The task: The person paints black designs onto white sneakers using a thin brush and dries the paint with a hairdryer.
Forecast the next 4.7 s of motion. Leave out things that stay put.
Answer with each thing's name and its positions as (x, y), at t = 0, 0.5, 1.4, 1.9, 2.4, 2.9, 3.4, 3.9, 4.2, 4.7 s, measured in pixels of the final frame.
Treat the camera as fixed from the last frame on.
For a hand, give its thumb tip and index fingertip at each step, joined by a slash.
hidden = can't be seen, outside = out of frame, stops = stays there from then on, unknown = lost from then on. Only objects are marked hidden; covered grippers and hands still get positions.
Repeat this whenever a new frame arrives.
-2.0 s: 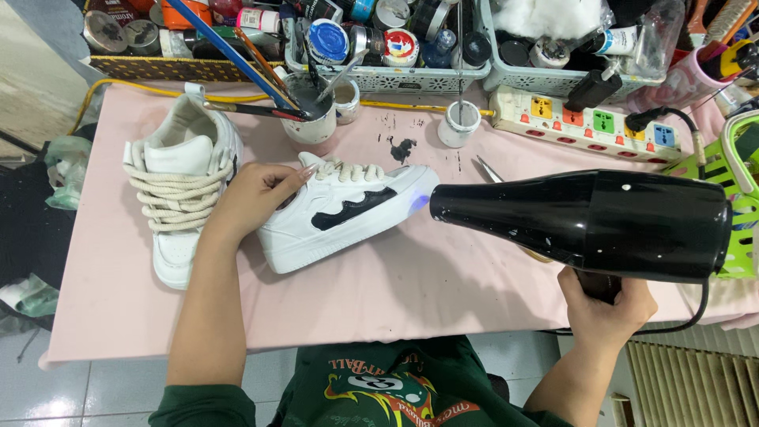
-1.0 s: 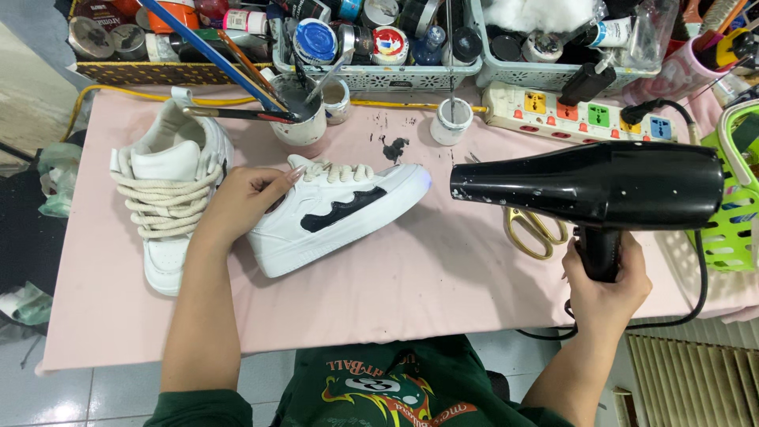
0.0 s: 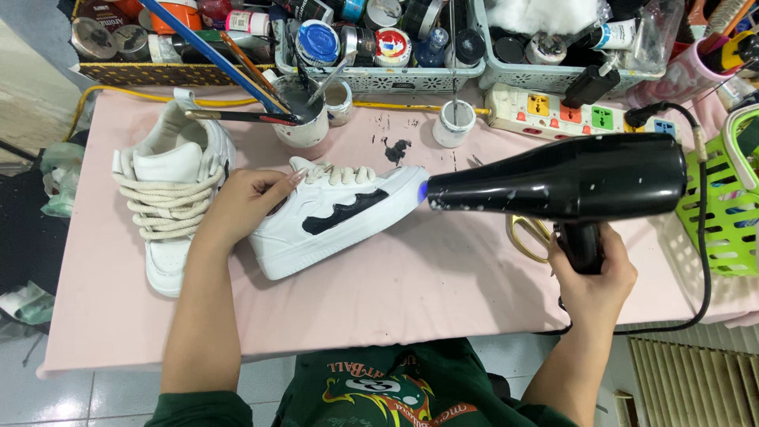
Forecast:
black hairdryer: (575, 181) (565, 232) (610, 188) (618, 189) stops
white sneaker with black wavy design: (336, 215) (337, 215) (332, 219) (355, 194) (386, 253) (382, 257) (383, 233) (379, 229) (375, 223) (377, 221)
thin clear-handled paintbrush: (454, 62) (454, 62) (454, 62) (454, 62) (454, 62) (454, 62) (454, 62) (471, 58) (485, 67) (431, 71)
left hand: (295, 183)/(290, 194) (297, 182)/(290, 195) (302, 196)/(309, 209) (275, 204)/(284, 195) (292, 245)/(299, 236) (286, 235)/(308, 225) (354, 217)/(351, 226) (351, 218)/(352, 226) (349, 211)/(351, 218) (351, 211)/(349, 218)
right hand: (556, 240)/(586, 218) (545, 257)/(579, 250) (594, 234)/(627, 230) (492, 270)/(534, 195) (474, 314)/(520, 199) (474, 332)/(518, 225) (480, 102)/(478, 101) (469, 39)/(461, 60) (497, 50)/(487, 55) (421, 79)/(421, 80)

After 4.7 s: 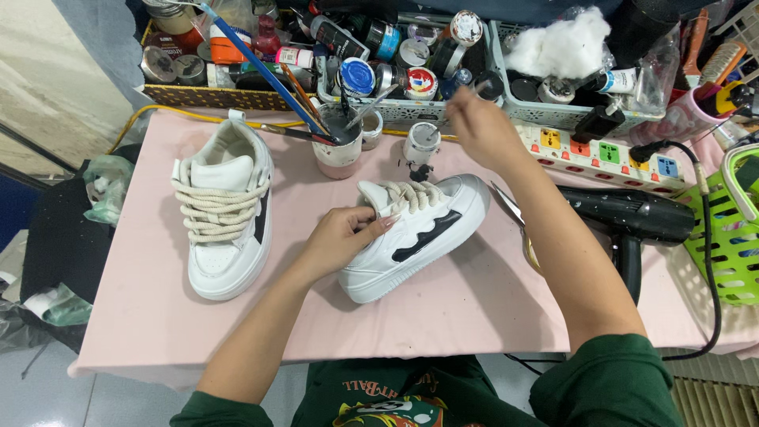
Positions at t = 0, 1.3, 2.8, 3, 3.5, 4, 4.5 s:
white sneaker with black wavy design: (412, 234) (411, 234) (487, 233) (494, 236) (481, 251) (483, 258) (472, 281)
thin clear-handled paintbrush: (465, 104) (493, 91) (686, 302) (691, 304) (687, 317) (708, 278) (657, 249)
left hand: (390, 223)/(384, 231) (391, 225)/(380, 233) (450, 309)/(440, 267) (452, 311)/(442, 264) (431, 291)/(430, 257) (426, 287)/(427, 255) (422, 264)/(437, 248)
right hand: (453, 112)/(453, 112) (489, 80)/(489, 95) (671, 301)/(650, 293) (676, 305)/(657, 299) (676, 321)/(666, 302) (601, 295)/(635, 264) (575, 256)/(590, 209)

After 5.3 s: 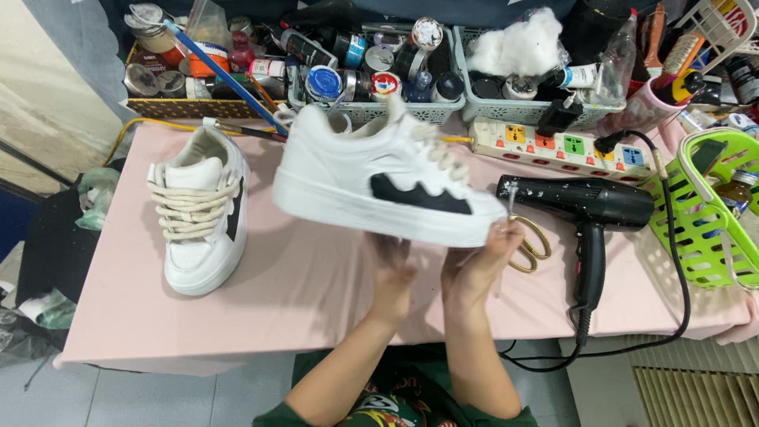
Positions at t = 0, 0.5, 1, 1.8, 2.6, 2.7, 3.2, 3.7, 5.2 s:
white sneaker with black wavy design: (385, 181) (322, 177) (337, 136) (341, 136) (336, 137) stops
thin clear-handled paintbrush: (505, 235) (522, 211) (503, 235) (470, 252) (471, 257) (469, 256) stops
left hand: (409, 265)/(372, 218) (361, 231)/(324, 198) (354, 201)/(298, 150) (349, 209)/(309, 151) (345, 211)/(310, 155) (345, 211)/(311, 155) (343, 212)/(310, 156) (342, 212)/(310, 157) (336, 212)/(311, 158)
right hand: (500, 229)/(502, 225) (541, 241)/(513, 233) (502, 237)/(502, 233) (460, 252)/(473, 247) (458, 254)/(471, 251) stops

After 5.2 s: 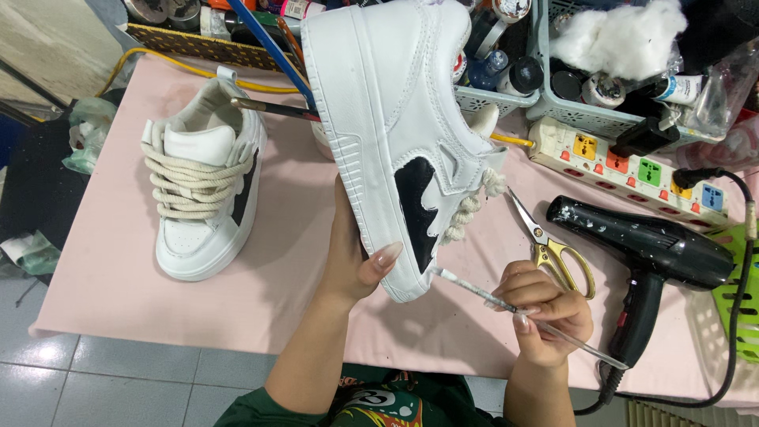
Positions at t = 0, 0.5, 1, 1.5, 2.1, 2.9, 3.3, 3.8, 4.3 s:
white sneaker with black wavy design: (395, 144) (397, 144) (398, 146) (422, 164) (430, 176) (446, 198) (448, 205) stops
thin clear-handled paintbrush: (530, 318) (531, 315) (554, 314) (614, 298) (643, 283) (589, 320) (568, 320) stops
left hand: (388, 254)/(358, 159) (391, 253)/(357, 160) (391, 250)/(362, 159) (372, 209)/(394, 179) (358, 194)/(396, 191) (391, 208)/(422, 202) (396, 219)/(424, 211) (400, 222)/(429, 210) (401, 225)/(425, 208)
right hand: (517, 313)/(535, 310) (519, 308)/(537, 306) (555, 321)/(569, 306) (626, 311)/(616, 305) (659, 291)/(649, 287) (578, 321)/(604, 306) (537, 309)/(564, 299) (532, 303)/(556, 297) (535, 300)/(557, 298)

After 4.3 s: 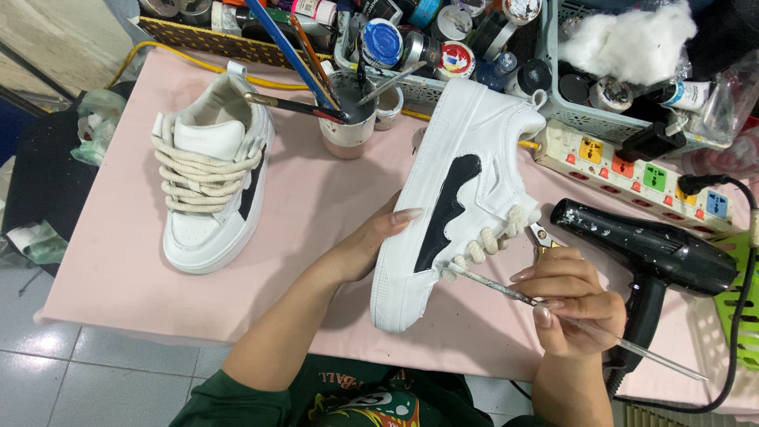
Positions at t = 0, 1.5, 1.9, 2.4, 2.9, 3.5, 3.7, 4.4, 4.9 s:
thin clear-handled paintbrush: (575, 323) (585, 321) (592, 316) (614, 291) (615, 291) (608, 296) stops
left hand: (405, 222)/(429, 206) (408, 223)/(426, 196) (409, 222)/(426, 197) (420, 236)/(427, 191) (426, 238)/(426, 192) (430, 244)/(419, 185) stops
right hand: (538, 300)/(561, 298) (544, 296)/(575, 295) (562, 297)/(588, 296) (595, 272)/(612, 277) (587, 265)/(602, 275) stops

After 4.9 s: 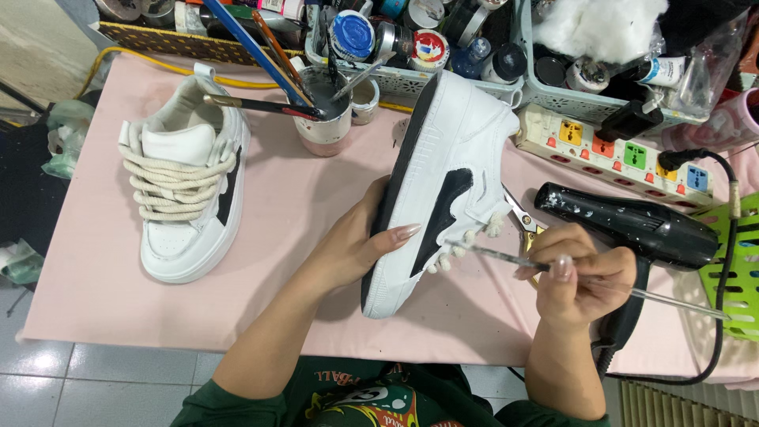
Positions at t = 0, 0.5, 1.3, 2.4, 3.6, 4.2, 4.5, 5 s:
thin clear-handled paintbrush: (586, 280) (587, 281) (591, 279) (613, 293) (605, 301) stops
left hand: (408, 236)/(397, 177) (407, 236)/(398, 178) (408, 238)/(397, 178) (422, 252)/(403, 182) stops
right hand: (564, 252)/(582, 262) (568, 257)/(584, 263) (564, 246)/(585, 259) (605, 266)/(624, 274) (585, 261)/(605, 276) (587, 266)/(605, 279) stops

